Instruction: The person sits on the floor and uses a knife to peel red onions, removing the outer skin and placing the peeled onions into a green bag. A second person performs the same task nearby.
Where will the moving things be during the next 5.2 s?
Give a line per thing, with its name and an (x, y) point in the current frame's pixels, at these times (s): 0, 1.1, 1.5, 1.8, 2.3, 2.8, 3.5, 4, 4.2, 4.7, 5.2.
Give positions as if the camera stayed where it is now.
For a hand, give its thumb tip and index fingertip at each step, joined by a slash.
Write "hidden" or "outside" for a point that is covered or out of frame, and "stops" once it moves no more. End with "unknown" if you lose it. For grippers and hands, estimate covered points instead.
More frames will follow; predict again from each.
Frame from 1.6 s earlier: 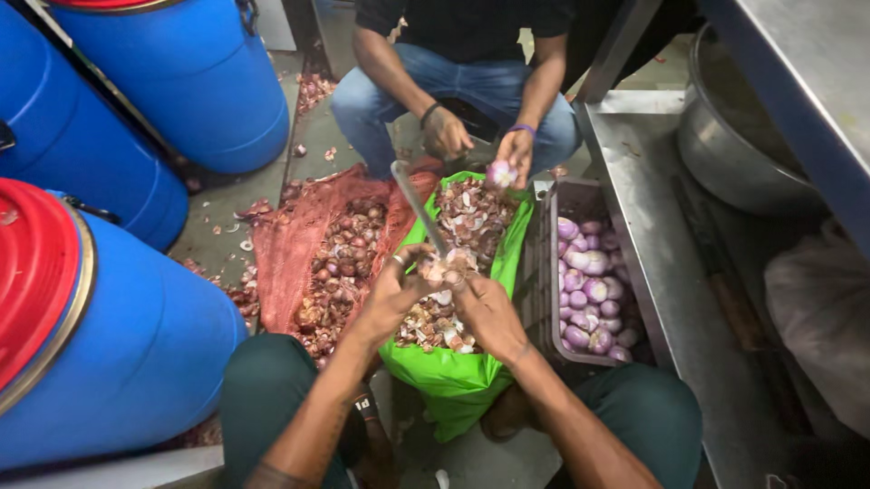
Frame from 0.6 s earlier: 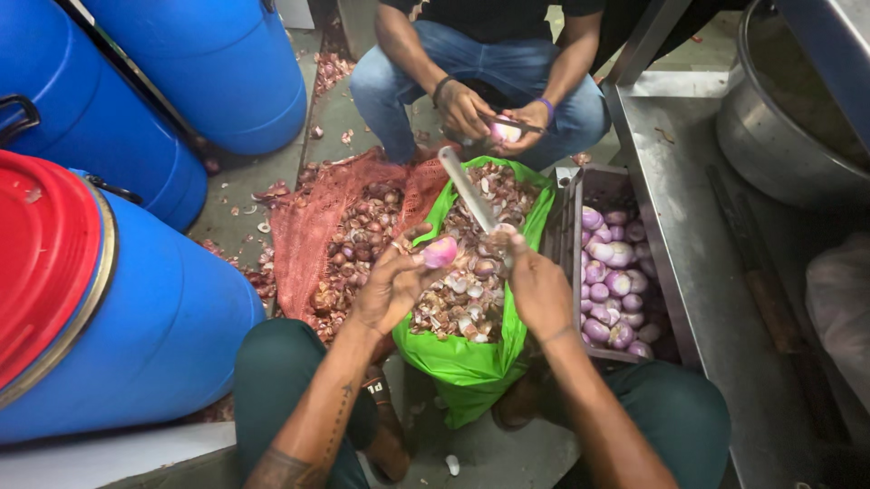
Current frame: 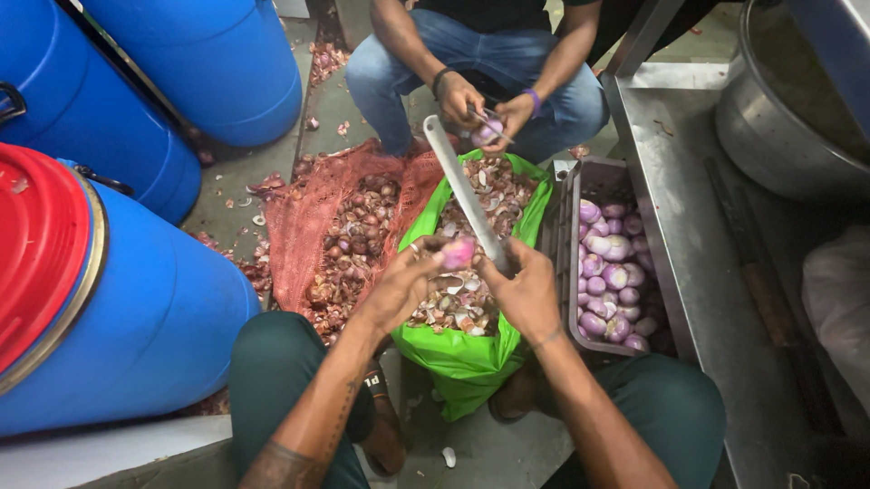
long steel knife: (470, 201) (446, 222) (447, 215) (447, 221) (437, 223) (441, 209) (475, 190) (466, 200) (472, 198) (479, 195) (518, 183)
red onion: (457, 254) (450, 258) (455, 260) (454, 259) (452, 262) (448, 250) (440, 235) (463, 255) (467, 263) (462, 258) (449, 251)
left hand: (438, 259)/(450, 244) (439, 259)/(453, 233) (447, 278)/(458, 242) (449, 279)/(459, 245) (450, 275)/(450, 243) (456, 266)/(448, 239) (431, 239)/(439, 224) (468, 275)/(455, 236) (469, 286)/(459, 248) (463, 271)/(463, 238) (450, 265)/(452, 235)
right hand: (478, 260)/(491, 262) (452, 288)/(477, 265) (455, 287)/(489, 275) (457, 285)/(476, 274) (460, 282)/(482, 288) (468, 260)/(459, 271) (502, 240)/(496, 253) (484, 267)/(480, 244) (487, 271)/(486, 261) (478, 262)/(486, 258) (505, 247)/(520, 253)

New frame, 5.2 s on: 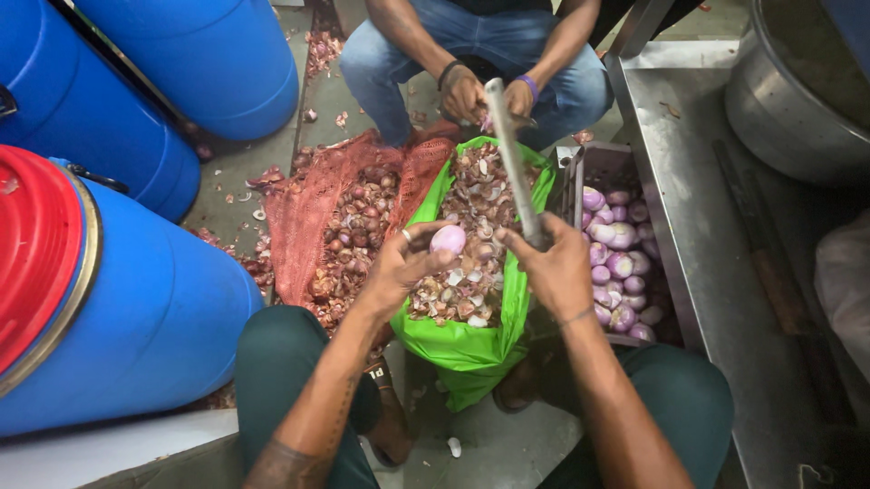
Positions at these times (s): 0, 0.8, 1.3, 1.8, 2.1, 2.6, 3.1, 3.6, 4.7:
long steel knife: (517, 170) (472, 187) (482, 181) (497, 182) (458, 206) (440, 227) (451, 200) (453, 199) (462, 196)
red onion: (447, 242) (460, 248) (460, 258) (437, 240) (445, 241) (453, 266) (453, 247) (453, 252) (457, 246)
left hand: (448, 257)/(450, 226) (459, 266)/(463, 232) (452, 252)/(475, 240) (425, 234)/(444, 220) (431, 244)/(453, 220) (432, 274)/(461, 251) (438, 272)/(453, 222) (432, 265)/(456, 228) (437, 258)/(452, 223)
right hand: (504, 236)/(520, 242) (482, 259)/(492, 244) (490, 245)/(504, 243) (494, 240)/(519, 231) (470, 268)/(488, 244) (457, 291)/(484, 266) (464, 267)/(468, 250) (487, 246)/(495, 294) (488, 244)/(481, 264)

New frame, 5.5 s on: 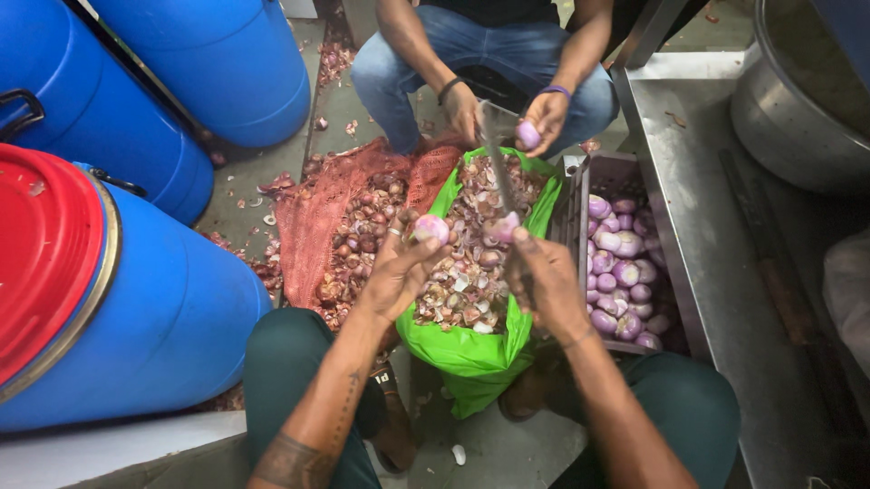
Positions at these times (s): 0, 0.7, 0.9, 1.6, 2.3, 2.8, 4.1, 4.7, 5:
long steel knife: (502, 181) (463, 210) (451, 224) (464, 206) (481, 205) (447, 231) (452, 218) (462, 206) (458, 218)
red onion: (431, 231) (462, 258) (459, 269) (462, 254) (450, 259) (453, 269) (448, 252) (450, 244) (462, 259)
left hand: (434, 243)/(423, 212) (449, 271)/(460, 236) (448, 291)/(452, 232) (454, 276)/(450, 225) (451, 287)/(456, 237) (448, 298)/(459, 247) (457, 278)/(454, 232) (434, 258)/(429, 238) (444, 274)/(454, 244)
right hand: (524, 237)/(492, 247) (468, 276)/(482, 255) (468, 290)/(492, 273) (474, 272)/(478, 275) (500, 246)/(505, 259) (464, 291)/(494, 281) (486, 255)/(502, 296) (467, 275)/(481, 265) (471, 279)/(484, 258)

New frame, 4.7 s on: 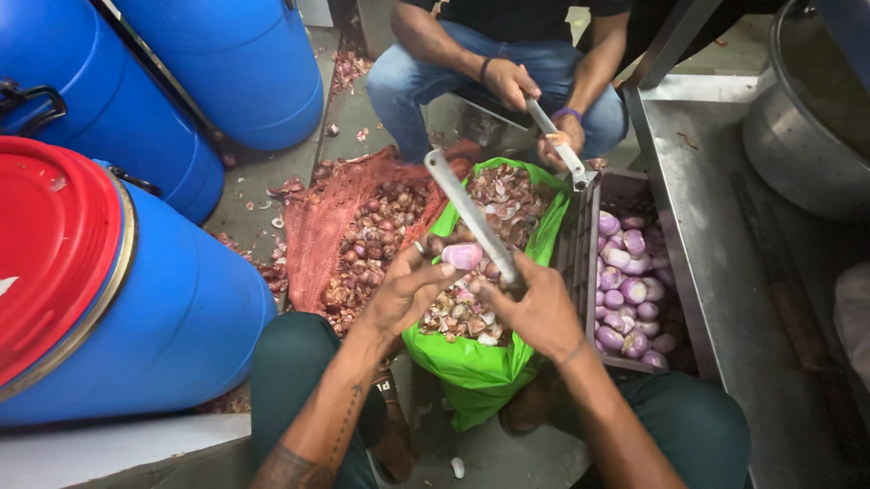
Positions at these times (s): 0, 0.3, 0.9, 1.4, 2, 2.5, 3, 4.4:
long steel knife: (474, 220) (470, 232) (457, 247) (471, 222) (478, 219) (498, 211) (610, 172) (507, 231)
red onion: (462, 257) (473, 272) (462, 279) (469, 259) (474, 267) (458, 255) (488, 257) hidden
left hand: (446, 270)/(442, 250) (456, 287)/(465, 257) (450, 291)/(456, 261) (457, 278)/(452, 240) (470, 290)/(472, 246) (458, 274)/(453, 234) (495, 267)/(476, 231) (389, 259)/(355, 250)
right hand: (477, 288)/(492, 279) (482, 292)/(495, 272) (477, 299)/(509, 286) (481, 280)/(497, 272) (501, 265)/(505, 312) (520, 258)/(528, 304) (608, 229)/(591, 258) (533, 258)/(528, 285)

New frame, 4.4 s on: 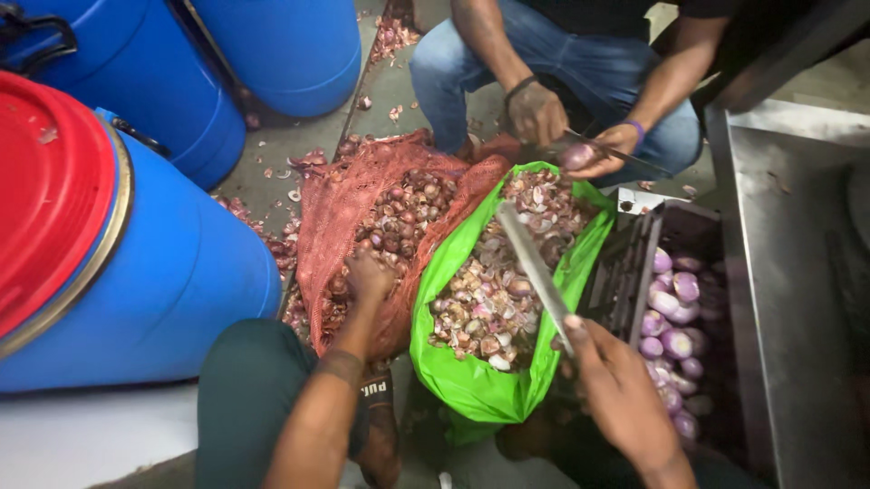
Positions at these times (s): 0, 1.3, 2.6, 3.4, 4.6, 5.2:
long steel knife: (544, 285) (513, 262) (490, 282) (528, 256) (494, 272) (489, 273)
small red onion: hidden (478, 331) (493, 335) (464, 287) (493, 325) (494, 325)
left hand: (401, 268)/(367, 252) (469, 351)/(485, 306) (487, 351)/(504, 330) (476, 312)/(470, 270) (481, 337)/(498, 301) (489, 336)/(499, 301)
right hand: (571, 328)/(558, 354) (503, 334)/(507, 333) (499, 355)/(504, 342) (536, 327)/(508, 331) (498, 345)/(500, 336) (506, 337)/(492, 319)

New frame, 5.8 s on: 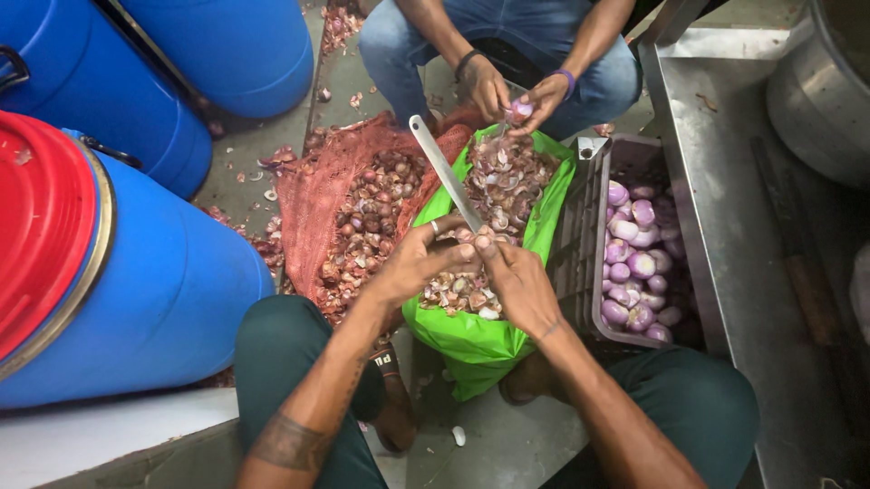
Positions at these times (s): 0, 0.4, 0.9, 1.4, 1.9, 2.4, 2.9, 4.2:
long steel knife: (455, 190) (474, 170) (483, 178) (463, 186) (455, 201) (456, 207) (479, 185) (475, 191)
small red onion: (462, 240) (440, 221) (457, 225) (466, 237) (468, 246) (461, 239) (461, 225) (475, 238)
left hand: (467, 250)/(479, 223) (451, 226)/(445, 207) (455, 235)/(458, 209) (452, 240)/(467, 221) (449, 243)/(472, 223) (454, 236)/(472, 221) (447, 231)/(463, 208) (452, 236)/(475, 226)
right hand: (485, 240)/(491, 272) (496, 233)/(490, 262) (504, 234)/(516, 244) (483, 243)/(482, 244) (481, 255)/(488, 253) (482, 249)/(476, 256) (493, 244)/(510, 246) (493, 243)/(495, 238)

